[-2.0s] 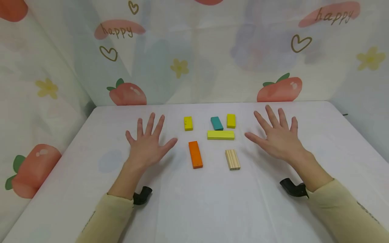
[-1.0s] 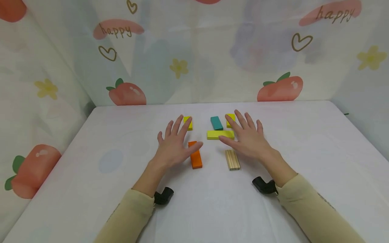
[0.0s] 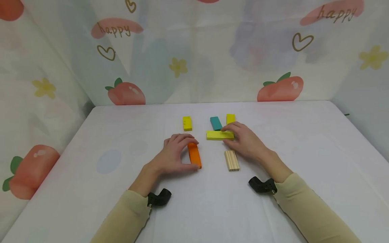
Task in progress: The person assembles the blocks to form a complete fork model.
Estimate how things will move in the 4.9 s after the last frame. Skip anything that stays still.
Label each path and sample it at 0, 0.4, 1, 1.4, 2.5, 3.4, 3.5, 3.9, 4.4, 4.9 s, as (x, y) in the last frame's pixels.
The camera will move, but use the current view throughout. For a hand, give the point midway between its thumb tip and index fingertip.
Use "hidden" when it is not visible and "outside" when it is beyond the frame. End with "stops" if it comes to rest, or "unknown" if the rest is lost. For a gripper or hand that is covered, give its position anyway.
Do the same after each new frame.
orange block: (194, 155) (194, 155) (196, 153) (204, 152) (212, 155) stops
long yellow block: (220, 135) (220, 135) (218, 134) (214, 134) (211, 136) stops
left hand: (205, 154) (203, 157) (204, 155) (212, 155) (219, 158) (220, 161) (220, 160) (220, 160) (220, 160) (215, 152)

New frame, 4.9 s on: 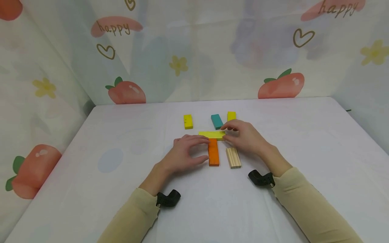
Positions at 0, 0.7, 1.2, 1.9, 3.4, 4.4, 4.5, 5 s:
striped natural wood block: (233, 158) (233, 158) (233, 158) (233, 158) (233, 155) (223, 157) (222, 158) (219, 164)
left hand: (216, 150) (212, 144) (214, 141) (219, 142) (221, 146) stops
right hand: (229, 134) (235, 138) (236, 145) (239, 154) (239, 157) (229, 160) (229, 161) (226, 168)

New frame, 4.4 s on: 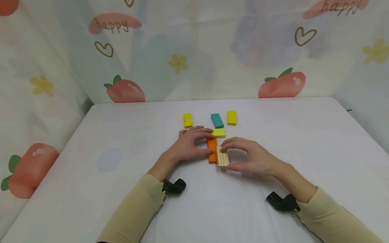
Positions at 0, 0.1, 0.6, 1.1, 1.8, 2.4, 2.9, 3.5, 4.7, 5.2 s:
striped natural wood block: (222, 157) (221, 158) (219, 164) (215, 173) (216, 176) (215, 175) stops
right hand: (229, 160) (229, 161) (226, 168) (224, 176) (223, 181) (223, 179) (223, 177) (223, 176) (223, 173) (228, 157)

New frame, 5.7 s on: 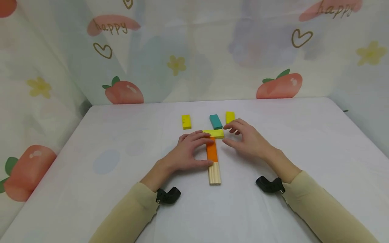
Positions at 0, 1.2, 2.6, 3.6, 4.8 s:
small yellow block: (230, 118) (230, 118) (223, 122) stops
right hand: (231, 135) (236, 120) (231, 123) stops

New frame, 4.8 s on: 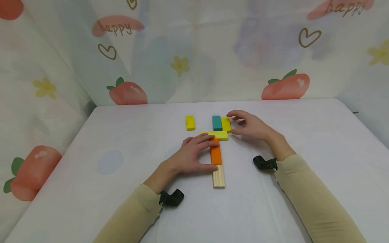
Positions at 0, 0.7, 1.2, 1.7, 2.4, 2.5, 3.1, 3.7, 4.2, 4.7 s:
right hand: (235, 123) (226, 121) (223, 123) (222, 122) stops

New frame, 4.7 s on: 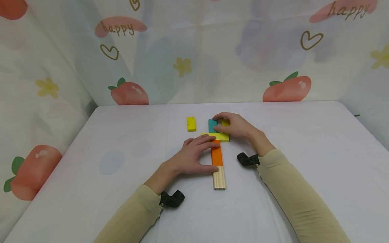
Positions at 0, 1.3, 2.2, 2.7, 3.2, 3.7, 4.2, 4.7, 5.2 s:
left hand: (225, 157) (215, 141) (204, 128) (199, 124) (198, 123) (198, 124) (198, 124) (201, 125) (205, 126)
right hand: (221, 123) (224, 119) (224, 130) (222, 134) (221, 137) stops

